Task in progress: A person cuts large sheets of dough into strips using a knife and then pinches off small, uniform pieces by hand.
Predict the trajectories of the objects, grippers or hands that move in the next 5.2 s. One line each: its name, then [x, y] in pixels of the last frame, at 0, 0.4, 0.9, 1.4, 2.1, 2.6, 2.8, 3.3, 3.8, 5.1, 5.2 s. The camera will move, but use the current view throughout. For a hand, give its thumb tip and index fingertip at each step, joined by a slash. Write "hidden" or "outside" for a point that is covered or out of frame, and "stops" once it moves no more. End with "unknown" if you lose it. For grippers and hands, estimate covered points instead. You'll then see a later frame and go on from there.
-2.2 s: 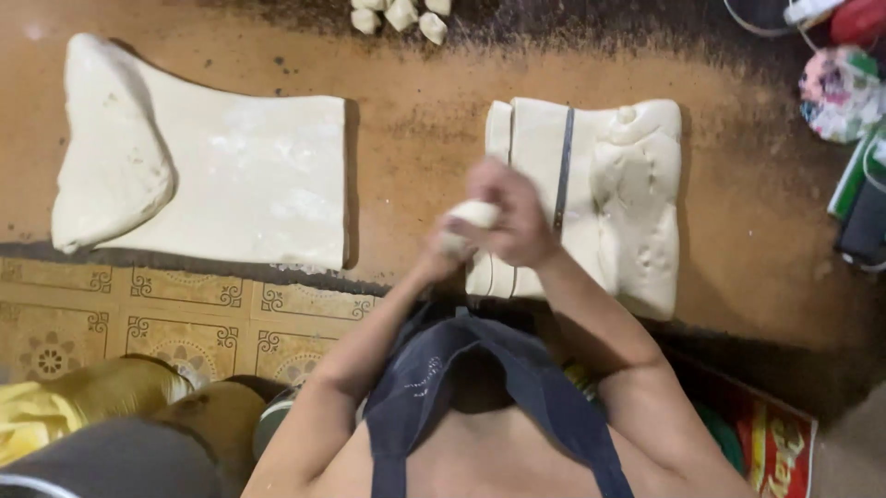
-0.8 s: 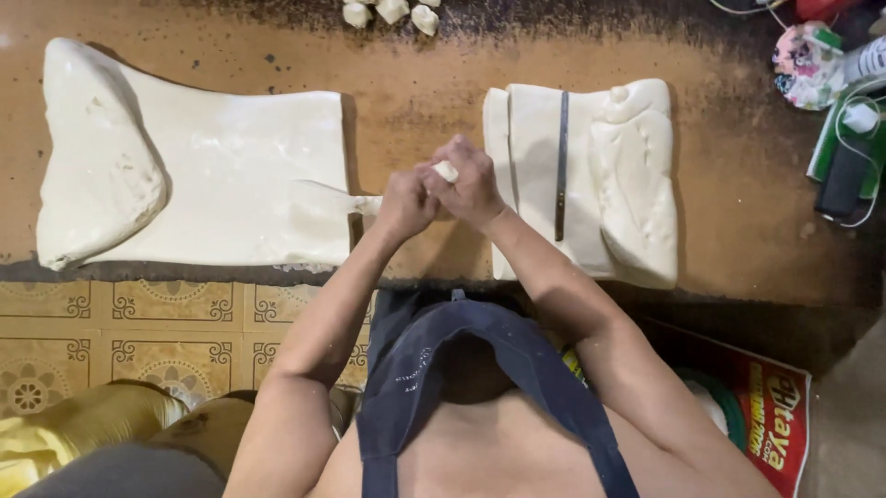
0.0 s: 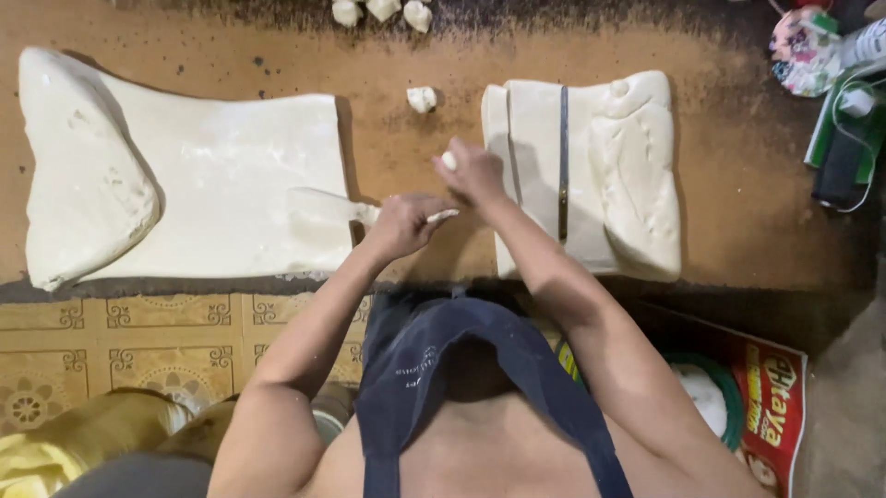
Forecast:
long dough strip: [374, 213] [356, 199] [342, 197] [358, 208] [338, 181] [346, 181] [390, 197] [376, 164] [374, 174] [417, 211] [451, 201]
small dough piece: [448, 160] [399, 118] stops
left hand: [440, 211]/[439, 214] [385, 171]/[389, 151] [353, 189]/[341, 118] [408, 204]/[410, 185] [369, 198]/[370, 170] [367, 179]/[374, 154] [403, 199]/[398, 204] [388, 172]/[390, 146] [373, 183]/[366, 104] [444, 206]/[442, 206] [459, 205]/[451, 196]
right hand: [429, 168]/[450, 158] [367, 161]/[368, 149] [344, 181]/[350, 149] [393, 175]/[407, 137] [372, 182]/[383, 132] [331, 183]/[336, 162] [386, 156]/[399, 148] [375, 167]/[376, 147] [371, 169]/[370, 138] [420, 155]/[437, 154] [419, 156]/[441, 127]

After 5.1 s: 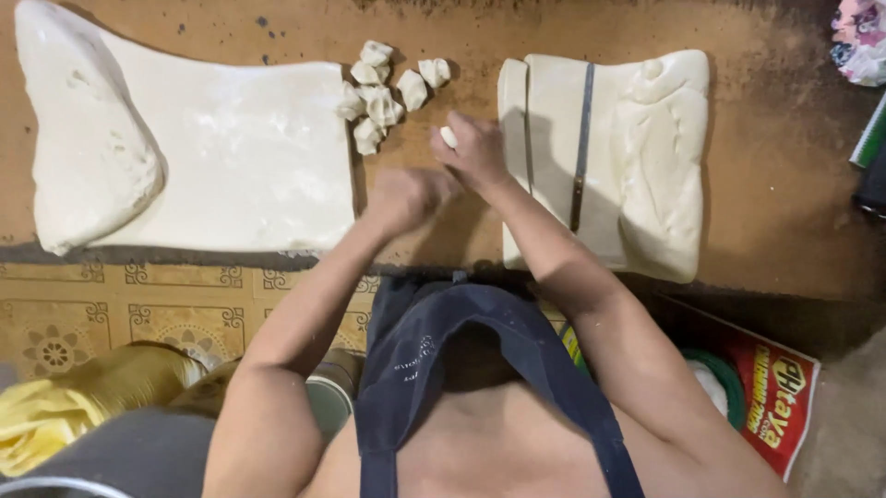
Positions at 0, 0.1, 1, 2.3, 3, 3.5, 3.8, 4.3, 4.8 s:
long dough strip: [422, 194] [458, 186] hidden hidden hidden hidden hidden hidden hidden
long dough strip: [514, 145] [514, 145] [514, 145] [384, 184] [319, 167] [332, 168] [351, 182] [317, 161] [335, 147]
left hand: [452, 190]/[449, 189] [467, 192]/[459, 181] outside [489, 206]/[480, 178] [407, 122]/[397, 85] [413, 175]/[401, 122] [425, 167]/[423, 153] [389, 151]/[382, 105] [365, 162]/[353, 100]
right hand: [430, 131]/[449, 131] [429, 132]/[455, 100] outside [419, 184]/[438, 154] [363, 121]/[368, 87] [404, 160]/[417, 107] [400, 160]/[407, 140] [369, 149]/[370, 140] [361, 149]/[373, 105]

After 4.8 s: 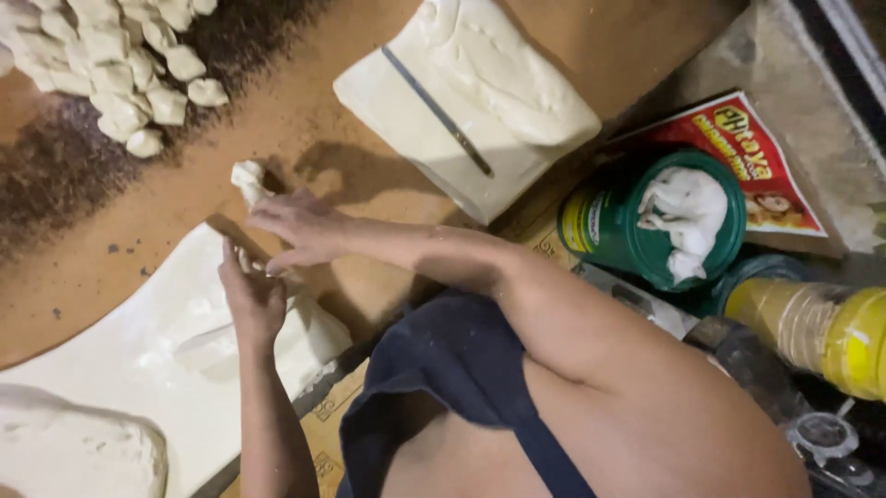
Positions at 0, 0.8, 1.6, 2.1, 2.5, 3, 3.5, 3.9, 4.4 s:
long dough strip: [256, 290] [234, 304] [242, 318] [260, 282] [256, 284] [340, 255] [307, 231] [288, 240] [335, 230]
left hand: [287, 281]/[232, 248] [267, 294]/[209, 267] [267, 284]/[251, 269] [301, 262]/[278, 245] [271, 273]/[255, 261] [351, 250]/[343, 234] [321, 241]/[320, 243] [303, 258]/[251, 192] [356, 224]/[347, 217]
right hand: [275, 274]/[251, 236] [259, 306]/[241, 291] [241, 302]/[217, 290] [264, 246]/[259, 206] [247, 289]/[231, 280] [309, 218]/[299, 183] [279, 228]/[289, 215] [282, 257]/[279, 240] [308, 212]/[302, 176]

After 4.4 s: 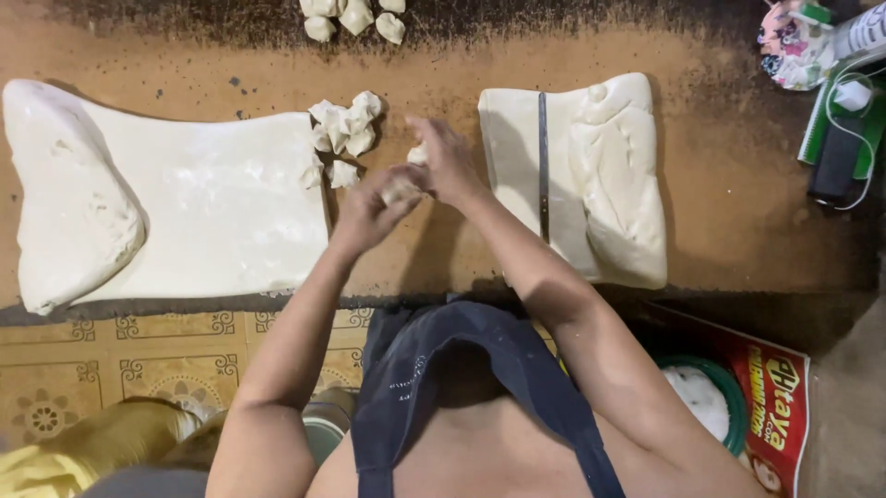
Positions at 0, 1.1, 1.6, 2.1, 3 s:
long thin knife: [543, 169] [543, 169] [543, 169] [543, 169] [524, 170]
left hand: [416, 198]/[414, 188] [358, 178]/[349, 151] [335, 55]/[314, 8] [352, 128]/[339, 118] [479, 116]/[474, 106]
right hand: [389, 161]/[407, 132] [371, 166]/[385, 123] [350, 30]/outside [476, 173]/[484, 163] [529, 208]/[530, 167]

